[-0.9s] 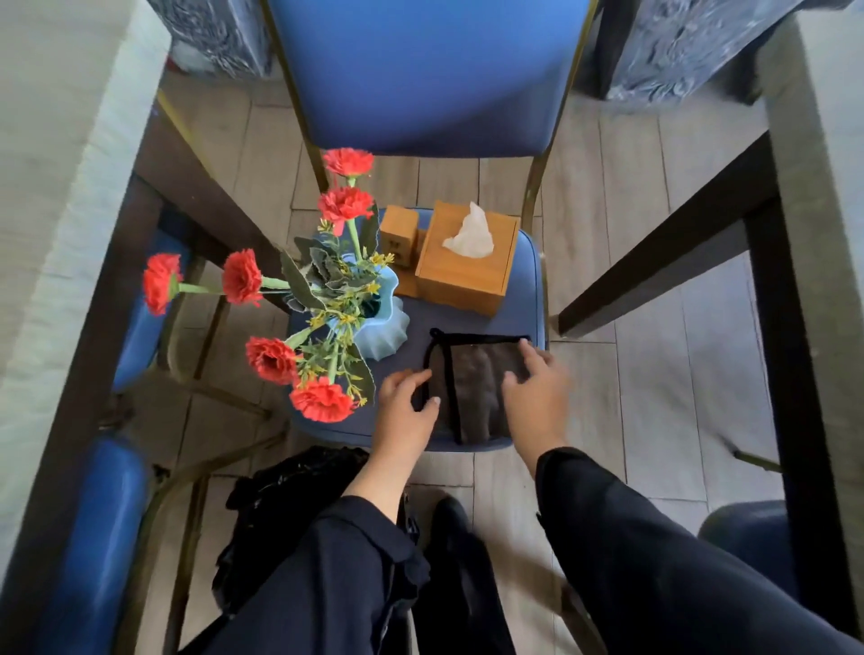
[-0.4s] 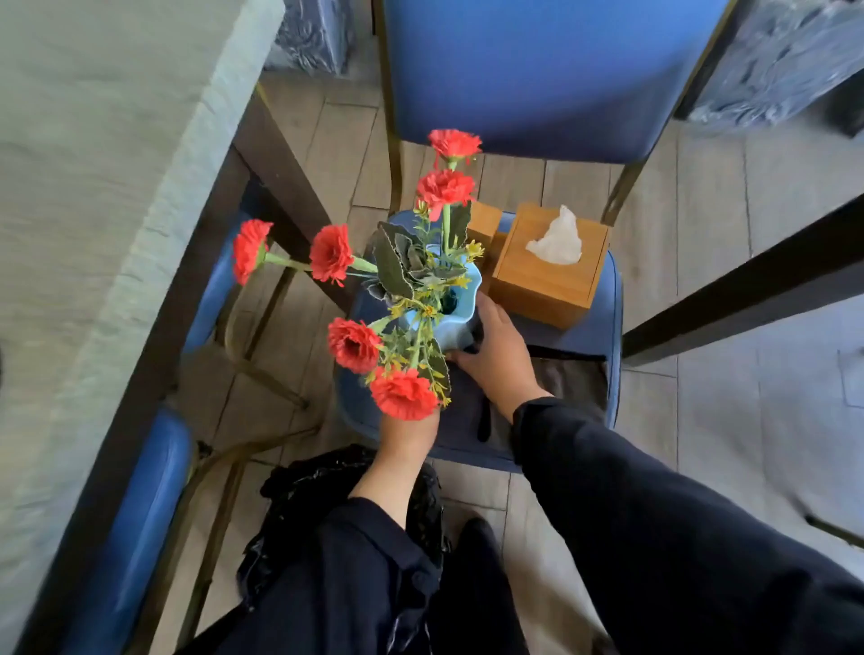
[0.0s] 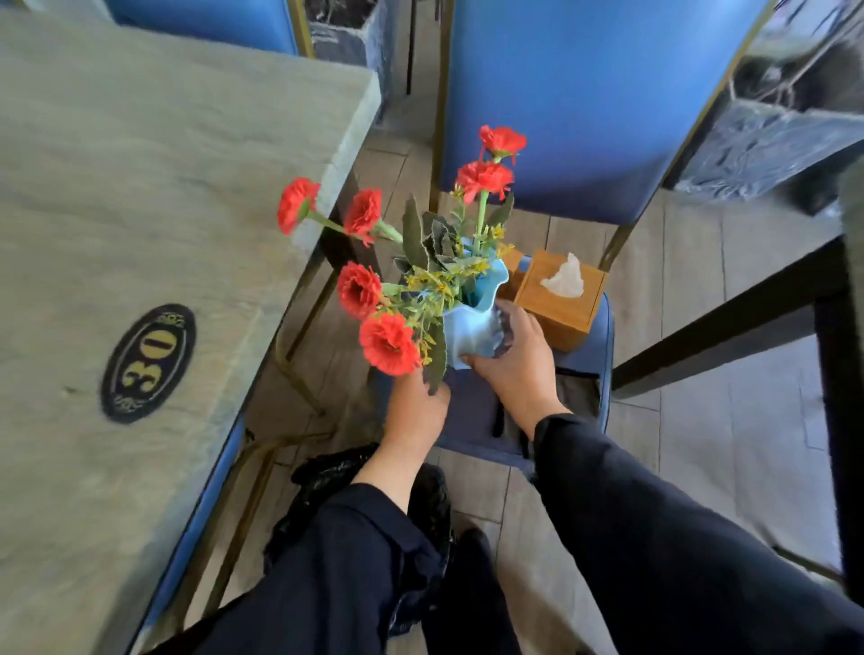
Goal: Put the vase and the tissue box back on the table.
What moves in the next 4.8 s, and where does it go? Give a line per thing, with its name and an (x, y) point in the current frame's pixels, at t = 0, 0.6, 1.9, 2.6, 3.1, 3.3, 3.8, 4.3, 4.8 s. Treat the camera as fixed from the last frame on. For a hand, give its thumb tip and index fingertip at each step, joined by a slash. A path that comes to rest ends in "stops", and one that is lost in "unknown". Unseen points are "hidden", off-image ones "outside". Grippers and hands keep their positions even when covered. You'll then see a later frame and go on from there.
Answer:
light blue vase with red flowers: (467, 316) (26, 335) outside outside outside outside stops
left hand: (442, 385)/(444, 354) outside outside outside outside outside outside (247, 347)/(263, 335) (508, 317)/(510, 299)
right hand: (464, 360)/(491, 304) (11, 453)/(108, 327) outside outside outside outside outside (346, 340)/(329, 305) (563, 324)/(601, 296)

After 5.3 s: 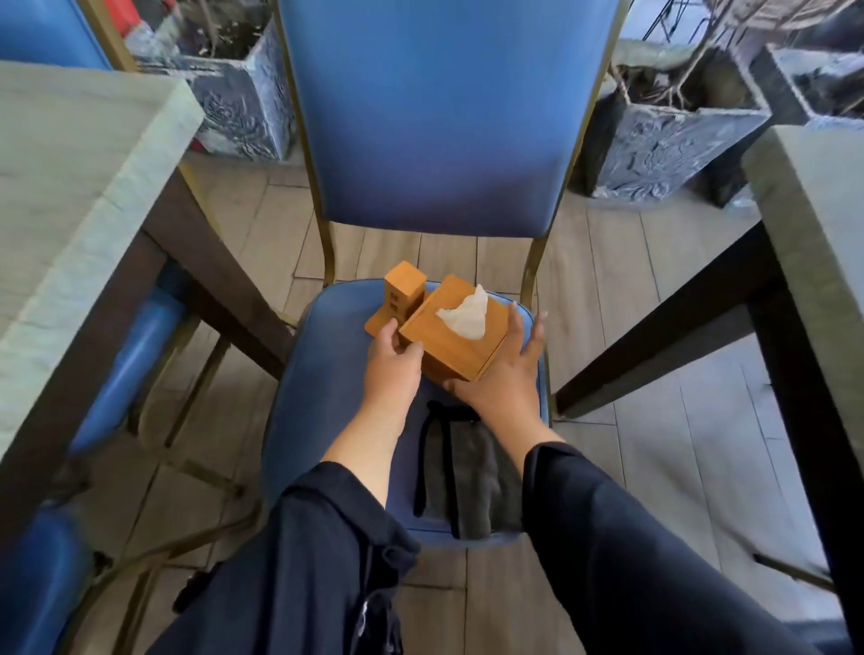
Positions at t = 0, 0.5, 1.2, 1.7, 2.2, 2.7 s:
wooden tissue box with toothpick holder: (454, 331) (441, 333) outside outside outside outside
left hand: (421, 333)/(405, 311) (395, 338)/(383, 308) unknown

